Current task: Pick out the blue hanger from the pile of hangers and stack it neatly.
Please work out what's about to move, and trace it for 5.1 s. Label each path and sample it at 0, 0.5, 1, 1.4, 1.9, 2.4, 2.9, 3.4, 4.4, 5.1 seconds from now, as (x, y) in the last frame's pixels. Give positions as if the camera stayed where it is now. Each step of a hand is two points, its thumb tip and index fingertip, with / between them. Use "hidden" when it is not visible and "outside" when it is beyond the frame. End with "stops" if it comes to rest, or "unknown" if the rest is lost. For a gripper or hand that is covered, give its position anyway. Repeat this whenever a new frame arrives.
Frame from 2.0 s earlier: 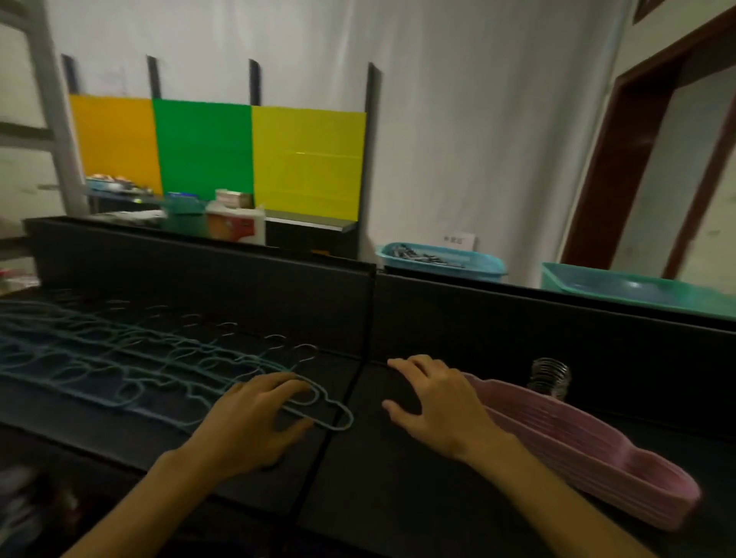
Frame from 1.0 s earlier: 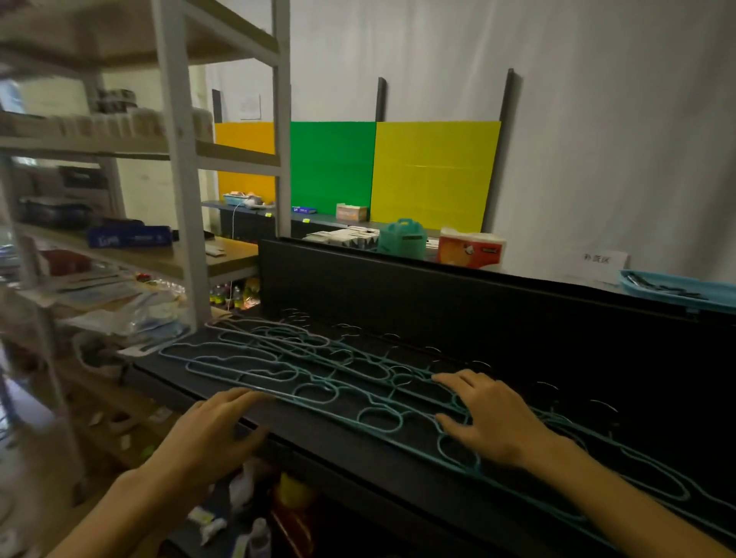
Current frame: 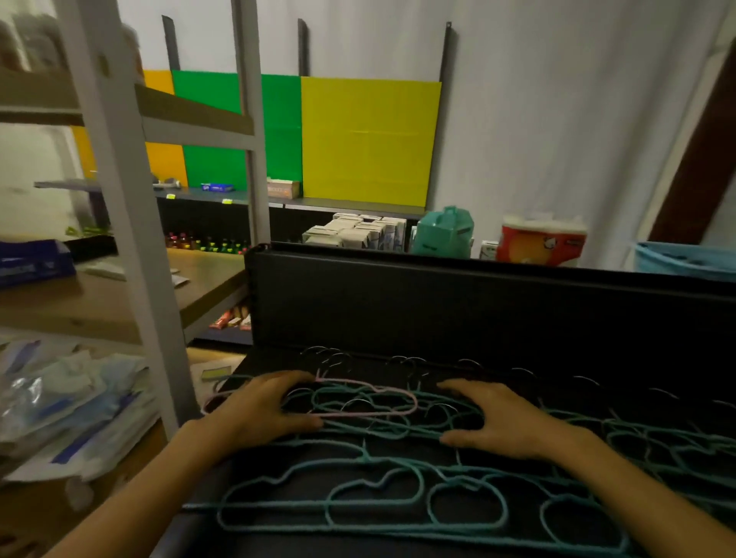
pink hanger: (313, 399) (308, 397) (350, 391) (479, 414) outside outside outside outside outside outside
teal-blue hanger: (420, 414) (416, 412) (496, 440) outside outside outside outside outside outside outside
left hand: (323, 417)/(320, 371) (316, 422)/(320, 369) (354, 424)/(362, 364) (513, 459)/(506, 383) outside outside outside outside outside outside
right hand: (437, 438)/(432, 379) (414, 437)/(422, 376) (489, 475)/(504, 397) outside/(735, 471) outside outside outside outside outside outside

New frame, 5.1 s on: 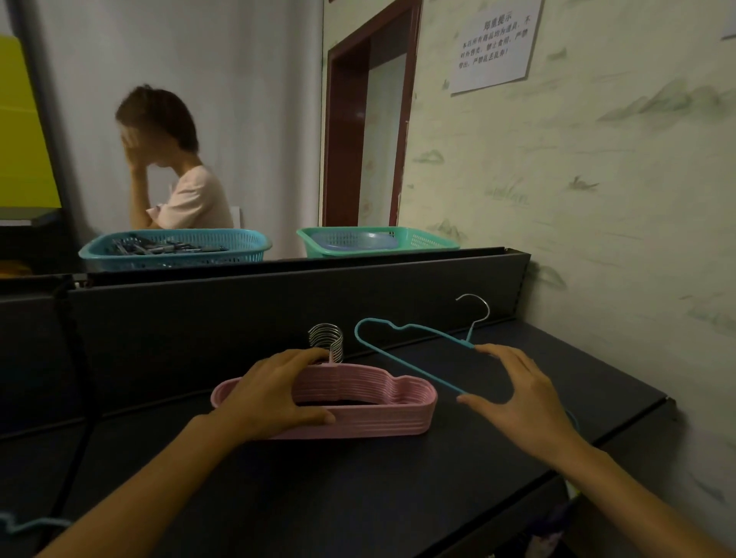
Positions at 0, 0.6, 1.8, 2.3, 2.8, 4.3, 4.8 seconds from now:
teal-blue hanger: (467, 369) (301, 508) outside stops
left hand: (334, 416)/(329, 344) (174, 417)/(175, 365) outside unknown
right hand: (458, 401)/(473, 346) outside/(312, 465) outside/(107, 536) unknown

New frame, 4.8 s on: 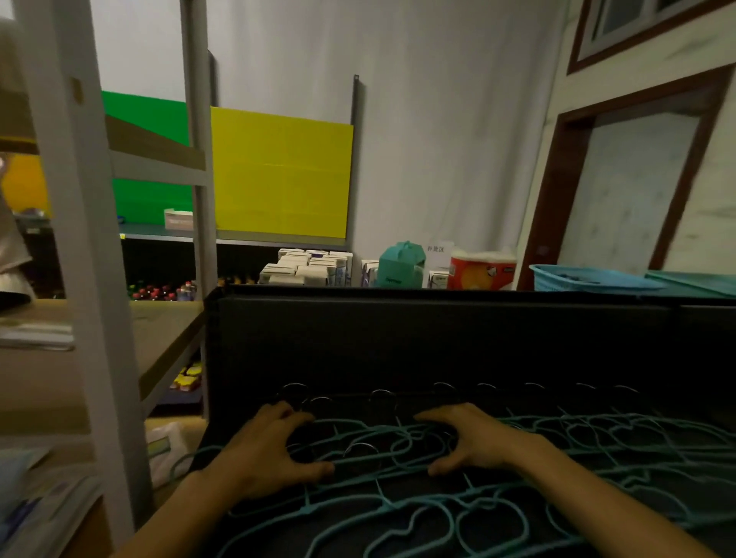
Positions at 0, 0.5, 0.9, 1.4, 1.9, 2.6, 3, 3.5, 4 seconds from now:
teal-blue hanger: (293, 451) (271, 444) (248, 445) (258, 454) (462, 444) outside outside outside outside
teal-blue hanger: hidden (380, 554) (380, 554) (370, 557) (585, 555) outside outside outside outside
left hand: (334, 468)/(317, 410) (322, 462)/(295, 399) (297, 469)/(276, 394) (308, 495)/(285, 398) (541, 494)/(467, 389) outside outside outside outside
right hand: (423, 472)/(412, 413) (415, 499)/(405, 447) outside/(311, 480) outside/(308, 487) outside/(563, 483) outside outside outside outside

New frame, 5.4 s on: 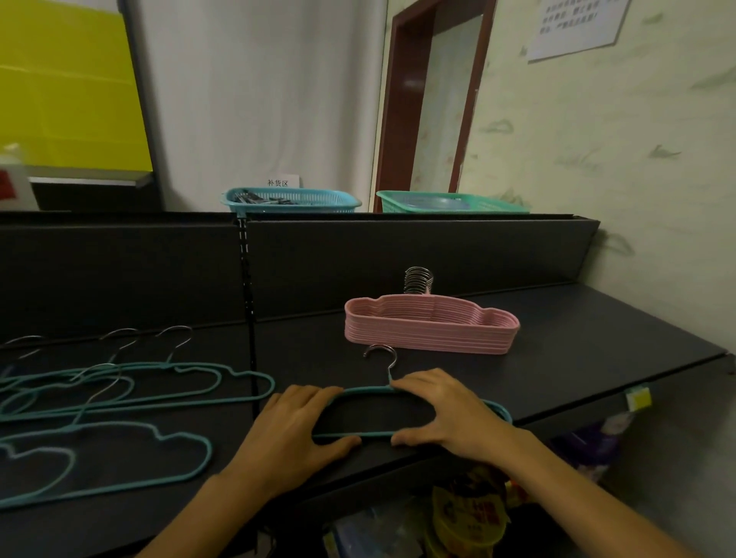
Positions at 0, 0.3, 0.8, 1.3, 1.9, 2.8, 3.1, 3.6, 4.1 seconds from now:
left hand: (360, 441)/(348, 382) (361, 433)/(344, 411) (358, 435)/(347, 397) (358, 435)/(345, 399) (350, 435)/(341, 399) (221, 472)/(219, 421) outside unknown
right hand: (389, 434)/(385, 372) (432, 435)/(427, 382) (449, 431)/(441, 382) (450, 433)/(445, 396) (455, 432)/(439, 383) (339, 434)/(337, 352) (72, 488)/(101, 377) outside outside

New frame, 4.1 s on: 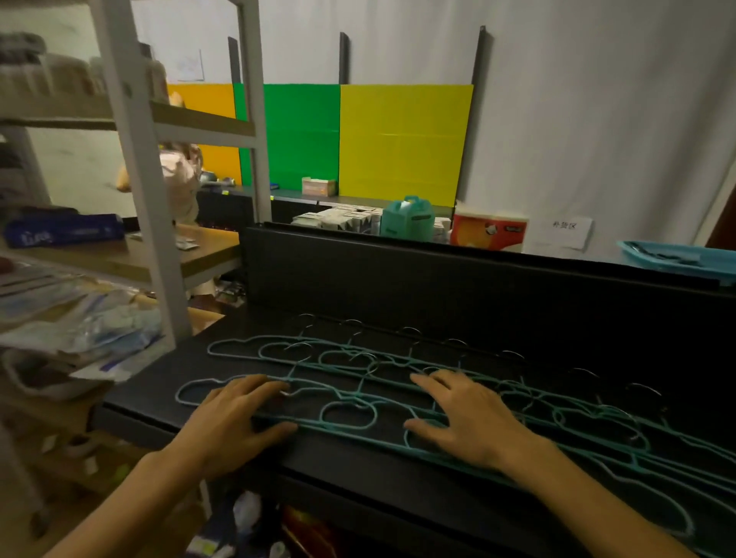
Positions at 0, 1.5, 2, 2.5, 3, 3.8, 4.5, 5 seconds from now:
teal-blue hanger: (276, 402) (250, 390) (330, 389) (653, 524) outside outside outside outside
teal-blue hanger: (351, 414) (388, 422) (495, 433) outside outside outside outside outside
left hand: (294, 427)/(293, 376) (279, 421)/(280, 375) (355, 429)/(353, 373) outside/(651, 490) outside outside outside outside
right hand: (403, 420)/(407, 362) (338, 423)/(380, 390) (451, 446)/(487, 403) outside outside outside outside outside

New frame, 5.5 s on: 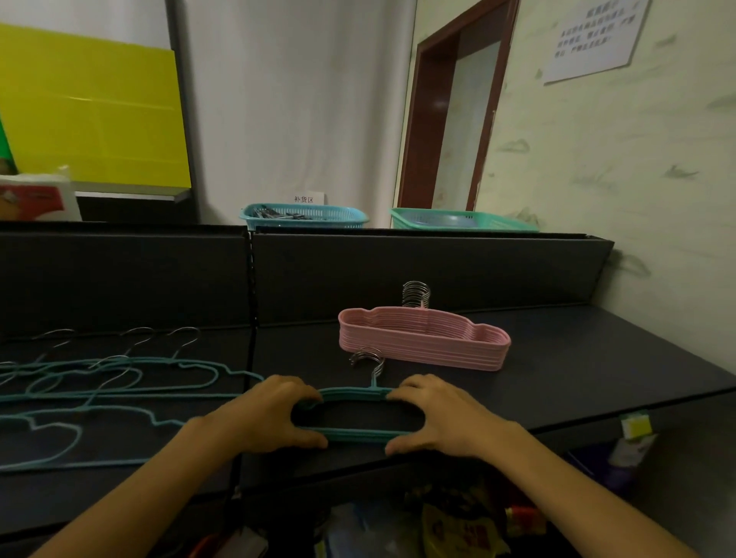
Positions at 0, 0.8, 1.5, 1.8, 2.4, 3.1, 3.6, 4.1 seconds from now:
left hand: (334, 442)/(327, 395) (322, 437)/(326, 394) (324, 436)/(327, 389) (323, 443)/(325, 392) (145, 444)/(176, 384) outside outside outside
right hand: (384, 447)/(382, 389) (428, 446)/(421, 393) (432, 445)/(420, 393) (431, 447)/(420, 393) (239, 421)/(253, 354) outside outside outside

